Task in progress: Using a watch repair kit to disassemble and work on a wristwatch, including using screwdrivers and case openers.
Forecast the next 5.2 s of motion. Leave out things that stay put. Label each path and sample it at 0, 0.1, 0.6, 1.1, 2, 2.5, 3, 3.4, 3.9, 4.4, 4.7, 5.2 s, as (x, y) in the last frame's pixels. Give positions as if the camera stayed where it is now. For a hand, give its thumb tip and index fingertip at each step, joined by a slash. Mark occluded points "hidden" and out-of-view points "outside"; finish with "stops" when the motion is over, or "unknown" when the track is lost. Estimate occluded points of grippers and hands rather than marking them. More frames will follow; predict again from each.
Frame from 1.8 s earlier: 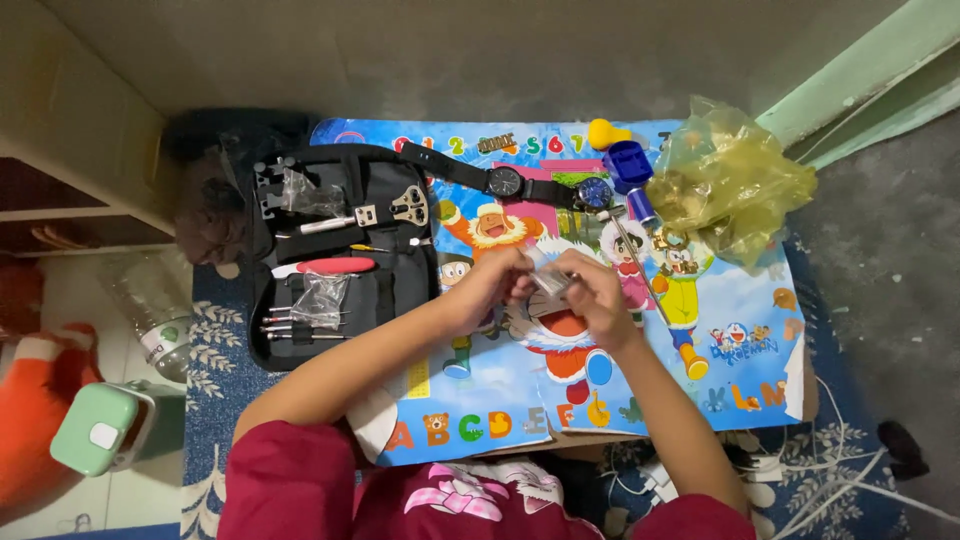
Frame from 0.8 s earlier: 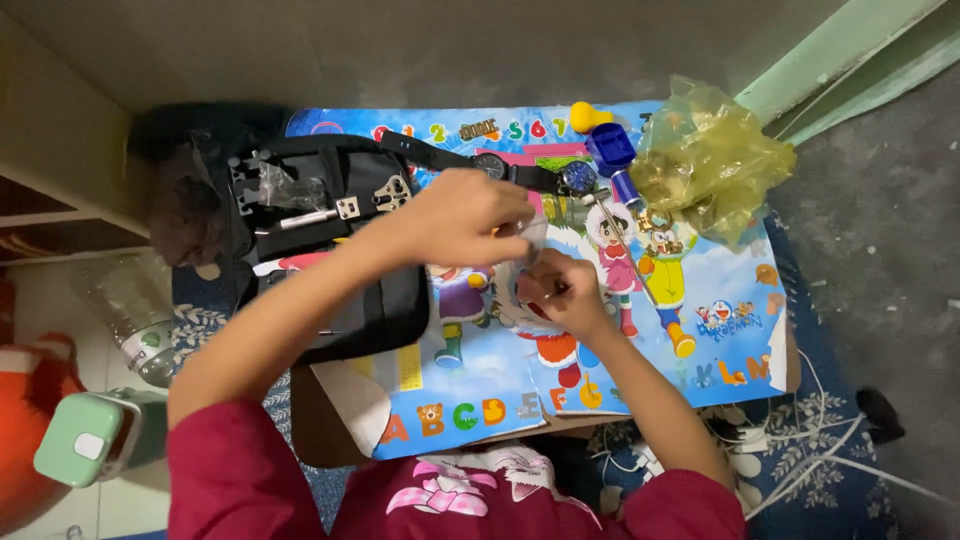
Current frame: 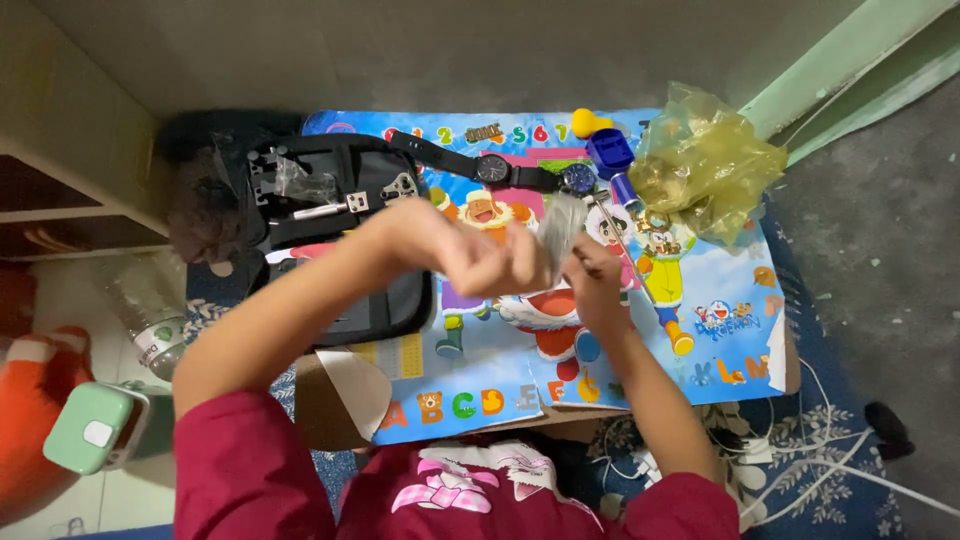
small clear plastic box of pins: (558, 235) (560, 258) (522, 277) (592, 222) (527, 262) (480, 210) (407, 242) (352, 267) (340, 266) (359, 263) stops
metal tweezers: hidden hidden (555, 277) hidden hidden hidden (542, 226) stops
left hand: (525, 239)/(528, 225) (535, 259)/(526, 257) (534, 286)/(517, 272) (491, 203)/(501, 218) (519, 252)/(513, 249) (473, 210)/(473, 201) (322, 270)/(332, 267) (335, 257)/(338, 254) (326, 252)/(324, 251) (347, 250)/(346, 251) (346, 242)/(347, 244) (351, 258)/(345, 263)
right hand: (562, 258)/(547, 258) (574, 255)/(555, 249) (540, 291)/(541, 286) (587, 241)/(602, 265) (523, 265)/(544, 290) (534, 249)/(550, 224) (471, 248)/(460, 223) (389, 250)/(366, 254) (396, 250)/(371, 256) (390, 252)/(375, 245) (344, 248)/(361, 247) (313, 248)/(339, 245)

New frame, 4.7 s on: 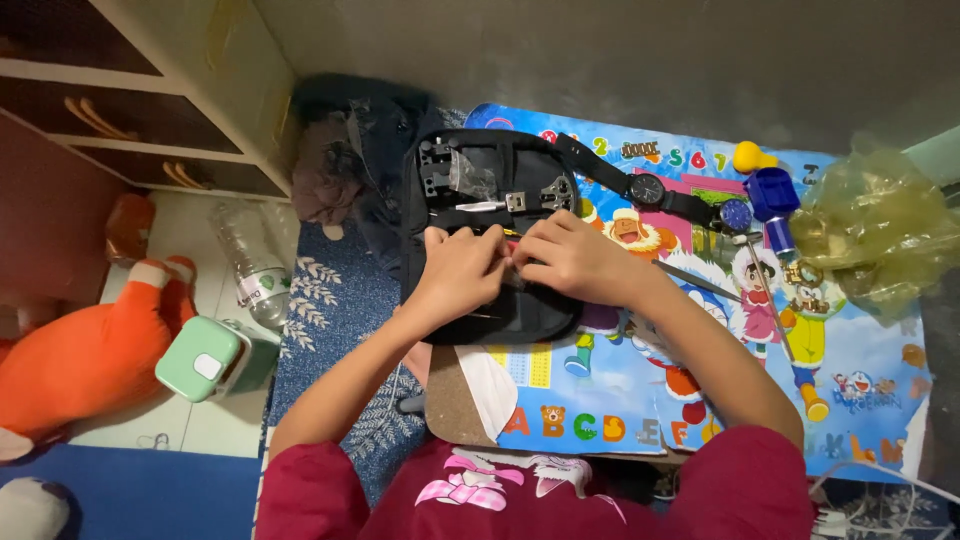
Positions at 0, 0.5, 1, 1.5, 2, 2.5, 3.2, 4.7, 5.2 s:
small clear plastic box of pins: (510, 278) (515, 275) (519, 273) (516, 273) (542, 275) (573, 273) hidden (561, 270) (559, 269)
left hand: (504, 256)/(501, 257) (502, 272)/(495, 276) (511, 306)/(504, 282) (505, 290)/(504, 258) (521, 288)/(524, 259) (556, 265)/(552, 267) (558, 253)/(559, 255) (498, 297)/(505, 266) (508, 269)/(494, 269)
right hand: (517, 269)/(530, 270) (495, 266)/(518, 267) (527, 278)/(533, 273) (542, 262)/(545, 254) (553, 284)/(555, 262) (576, 282)/(582, 260) (569, 287)/(583, 266) (570, 281)/(575, 253) (570, 280)/(572, 251)

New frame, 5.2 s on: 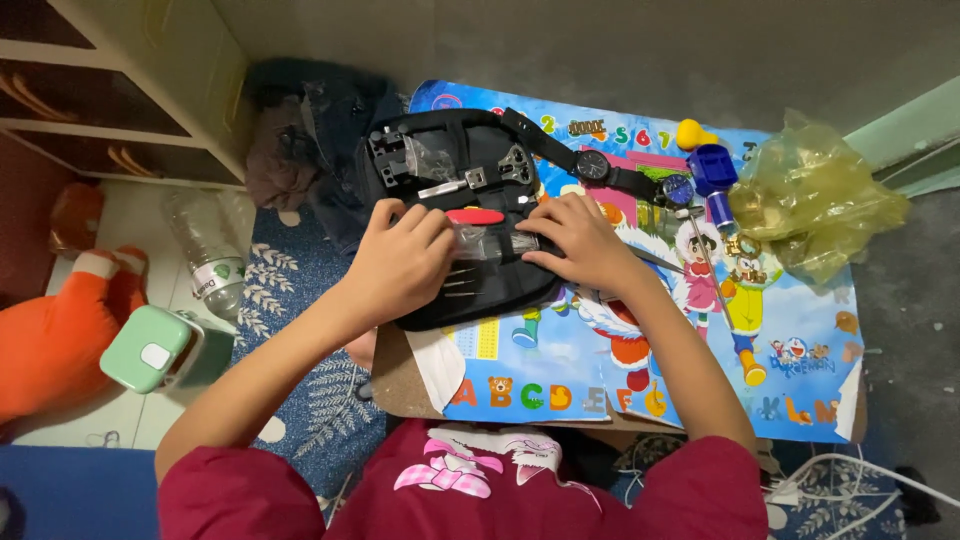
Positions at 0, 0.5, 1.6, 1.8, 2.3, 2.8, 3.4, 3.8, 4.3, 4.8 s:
metal tweezers: (653, 256) (653, 256) (653, 256) (653, 256) hidden hidden (745, 270) (707, 273) (665, 248) (662, 264)
black wristwatch with strap: (593, 166) (593, 166) (593, 166) (593, 166) (593, 166) (597, 201) (591, 239) (601, 290) (583, 303) (566, 289)
small clear plastic bag: (471, 243) (431, 221) (423, 212) stops
left hand: (456, 241)/(443, 242) (421, 200)/(416, 191) (542, 341)/(553, 329) (535, 339)/(548, 311) (611, 217)/(631, 154) (583, 212)/(607, 177) (582, 247)/(586, 225) (585, 277)/(618, 235) (569, 247)/(590, 226) (542, 268)/(554, 238)
right hand: (522, 255)/(524, 227) (522, 257)/(523, 226) (629, 261)/(638, 229) (630, 276)/(640, 255) (643, 257)/(644, 237) (657, 262)/(651, 253) (762, 268)/(774, 263) (723, 268)/(726, 266) (660, 262)/(657, 259) (611, 349)/(617, 304)

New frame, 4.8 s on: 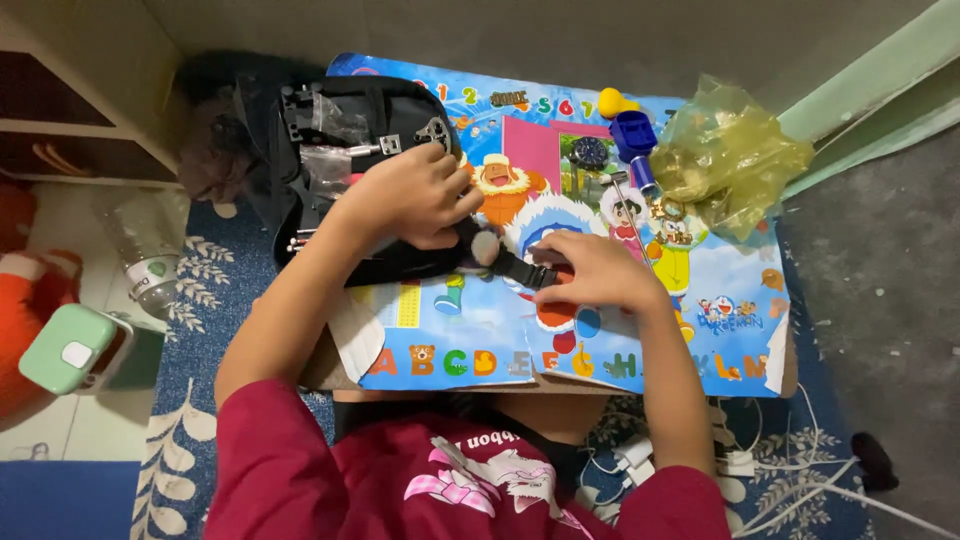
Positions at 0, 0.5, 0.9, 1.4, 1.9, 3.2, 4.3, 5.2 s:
metal tweezers: (576, 216) (576, 232) (578, 222) (589, 214) (596, 204) (585, 227) (566, 232) (565, 230)
black wristwatch with strap: (487, 249) (497, 248) (505, 249) (531, 229) (540, 248) (528, 238) (539, 244) (530, 246)
left hand: (457, 227)/(462, 192) (461, 251)/(470, 217) (487, 254)/(492, 221) (527, 247)/(520, 224) (533, 279)/(529, 250) (520, 226)/(511, 239) (529, 230)/(520, 246) (520, 249)/(528, 233)
right hand: (532, 302)/(540, 261) (555, 266)/(556, 236) (559, 239)/(558, 218) (560, 228)/(560, 217) (577, 220)/(583, 204) (544, 255)/(558, 215) (522, 264)/(531, 220) (548, 241)/(552, 242)

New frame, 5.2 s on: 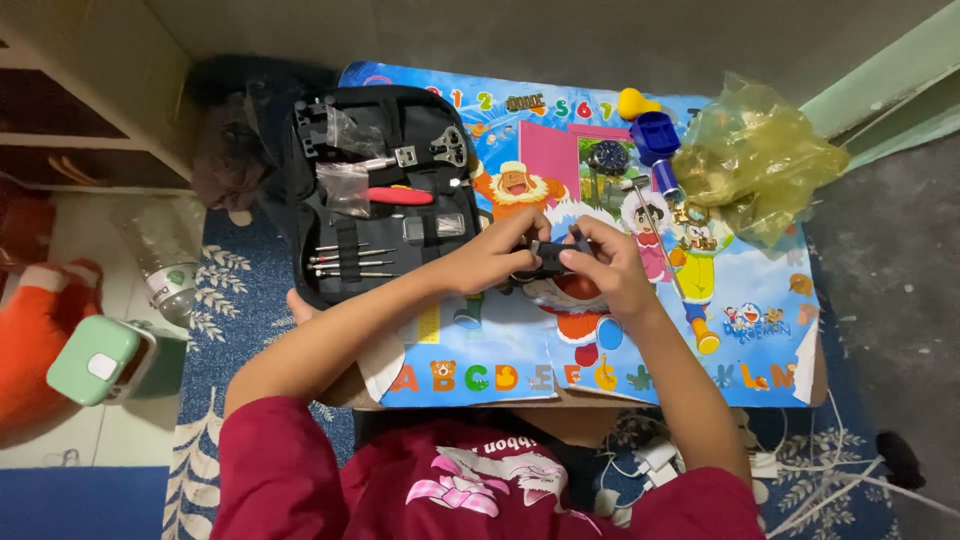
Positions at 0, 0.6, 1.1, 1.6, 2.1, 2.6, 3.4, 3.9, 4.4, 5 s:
metal tweezers: (581, 241) (604, 232) (624, 216) (638, 200) (638, 197) (619, 210) (606, 211) (611, 205) (623, 204) hidden
black wristwatch with strap: (546, 260) (561, 261) (561, 254) (565, 244) (568, 246) (566, 247) (563, 249) (564, 244) (564, 235) (612, 221)
left hand: (535, 262)/(543, 245) (559, 285)/(562, 247) (541, 269)/(540, 239) (547, 257)/(546, 229) (549, 262)/(548, 225) (559, 258)/(555, 224) (550, 272)/(549, 235) (549, 260)/(556, 225) (549, 244)/(550, 214) (545, 256)/(546, 226)
right hand: (563, 253)/(567, 253) (586, 243)/(591, 256) (599, 227)/(606, 239) (617, 210)/(621, 223) (618, 207)/(617, 218) (596, 216)/(599, 230) (590, 218)/(592, 230) (596, 212)/(593, 229) (607, 203)/(600, 218) (701, 186)/(680, 211)

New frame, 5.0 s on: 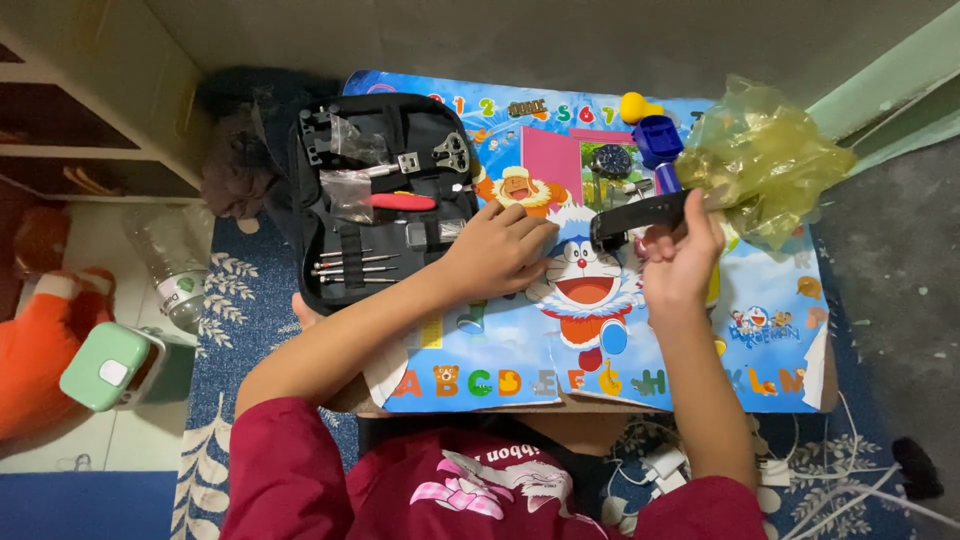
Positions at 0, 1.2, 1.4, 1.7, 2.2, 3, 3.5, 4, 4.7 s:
metal tweezers: hidden (629, 215) (633, 212) (619, 215) (613, 221) hidden hidden (613, 235) (606, 231)
black wristwatch with strap: (618, 225) (569, 244) (569, 243) (565, 242) (566, 245) (545, 241) (555, 257) (554, 264) (547, 260)
left hand: (549, 261)/(551, 231) (542, 261)/(539, 228) (544, 254)/(541, 222) (553, 256)/(547, 220) (555, 274)/(548, 237) (529, 243)/(529, 249) (536, 242)/(540, 259) (546, 260)/(538, 274) (544, 247)/(541, 262)
right hand: (708, 187)/(687, 213) (609, 201)/(606, 238) (611, 200)/(608, 233) (598, 204)/(599, 243) (592, 206)/(589, 244) (589, 234)/(579, 259) (597, 244)/(568, 251) (596, 260)/(573, 216) (583, 235)/(571, 228)

